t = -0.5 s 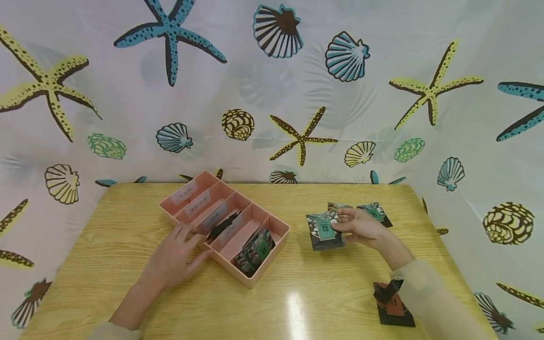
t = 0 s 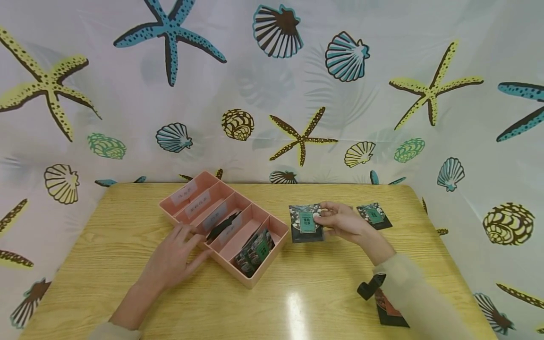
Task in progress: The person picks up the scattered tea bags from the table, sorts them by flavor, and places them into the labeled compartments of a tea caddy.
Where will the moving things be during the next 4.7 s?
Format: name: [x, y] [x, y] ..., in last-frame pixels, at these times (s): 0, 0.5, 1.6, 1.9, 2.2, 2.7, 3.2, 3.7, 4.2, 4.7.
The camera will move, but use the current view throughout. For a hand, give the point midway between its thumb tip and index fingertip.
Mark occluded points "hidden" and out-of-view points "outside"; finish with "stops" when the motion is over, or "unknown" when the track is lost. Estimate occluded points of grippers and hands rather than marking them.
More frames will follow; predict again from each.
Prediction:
dark tea bag with green label: [306, 223] [285, 214] [235, 194] [221, 192] [210, 193] [196, 197] [194, 202] [208, 210] stops
right hand: [298, 208] [280, 202] [236, 185] [224, 184] [214, 182] [202, 187] [198, 190] [196, 188] [204, 176] [223, 172]

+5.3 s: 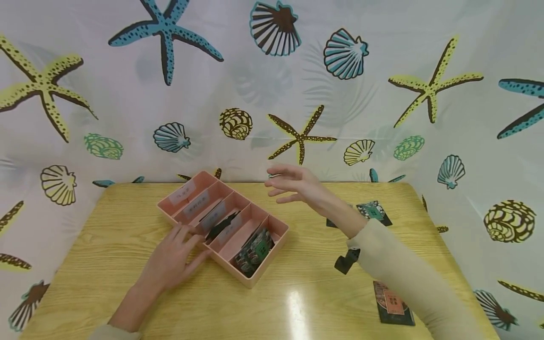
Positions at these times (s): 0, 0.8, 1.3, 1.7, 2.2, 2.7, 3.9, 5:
right hand: [257, 175] [309, 177] [331, 177] [344, 180] [353, 182] [357, 189] [358, 198] [354, 205]

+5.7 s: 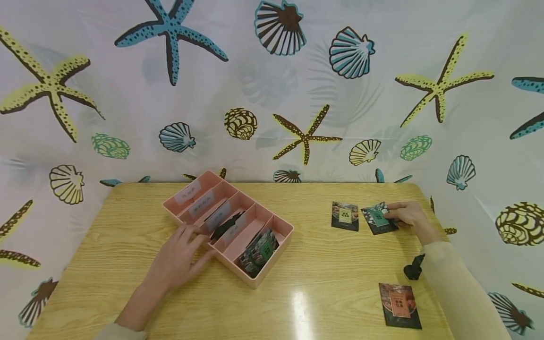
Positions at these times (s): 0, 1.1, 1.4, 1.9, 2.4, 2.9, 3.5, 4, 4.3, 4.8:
dark tea bag with green label: [379, 218] [381, 216] [377, 213] [364, 210] [346, 210] [327, 208] [304, 201] [288, 198] [278, 197] [257, 192]
right hand: [359, 206] [364, 204] [362, 202] [350, 199] [333, 199] [317, 198] [299, 194] [286, 191] [277, 191] [260, 188]

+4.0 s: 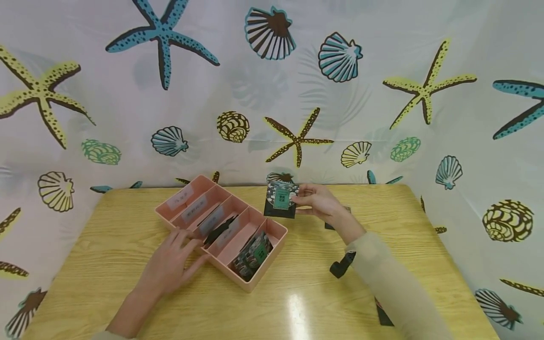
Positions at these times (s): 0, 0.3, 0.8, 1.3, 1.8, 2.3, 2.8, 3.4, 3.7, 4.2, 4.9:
dark tea bag with green label: [281, 199] [271, 199] [250, 194] [233, 189] [216, 188] [201, 195] [195, 204] [202, 218] stops
right hand: [279, 193] [271, 193] [253, 190] [235, 185] [221, 183] [209, 187] [202, 190] [205, 191] [213, 185] [234, 183] [271, 181]

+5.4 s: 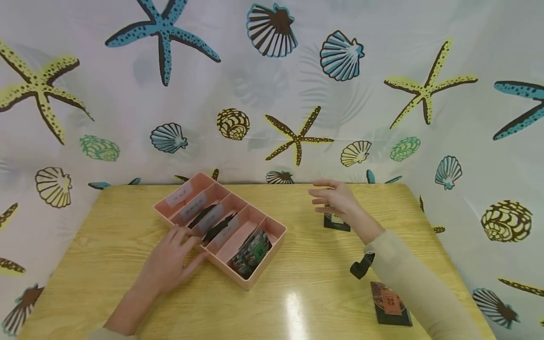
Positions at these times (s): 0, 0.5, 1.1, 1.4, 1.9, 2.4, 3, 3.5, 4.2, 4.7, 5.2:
dark tea bag with yellow label: [337, 220] [337, 220] [337, 220] [337, 220] [338, 216] [338, 216] [339, 216] [339, 217] [339, 219] [335, 217] [323, 210]
right hand: [293, 185] [310, 190] [322, 197] [326, 200] [326, 204] [324, 205] [322, 207] [322, 207] [322, 207] [320, 205] [310, 199]

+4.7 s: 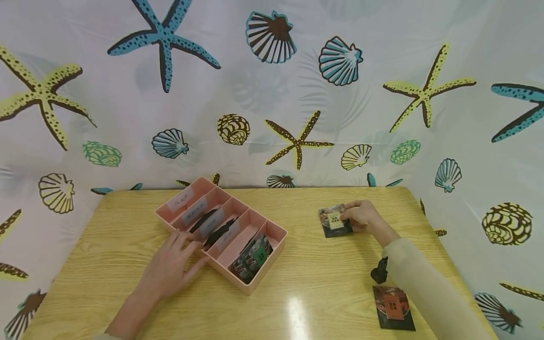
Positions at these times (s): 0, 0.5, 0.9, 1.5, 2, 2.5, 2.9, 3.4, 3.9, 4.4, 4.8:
dark tea bag with yellow label: [335, 220] [322, 214] [311, 208] [289, 202] [267, 196] [253, 189] [242, 185] [222, 181] [200, 188] [187, 195] [183, 213]
right hand: [320, 208] [311, 202] [301, 199] [282, 194] [265, 190] [251, 184] [240, 182] [223, 178] [206, 182] [194, 185] [190, 187]

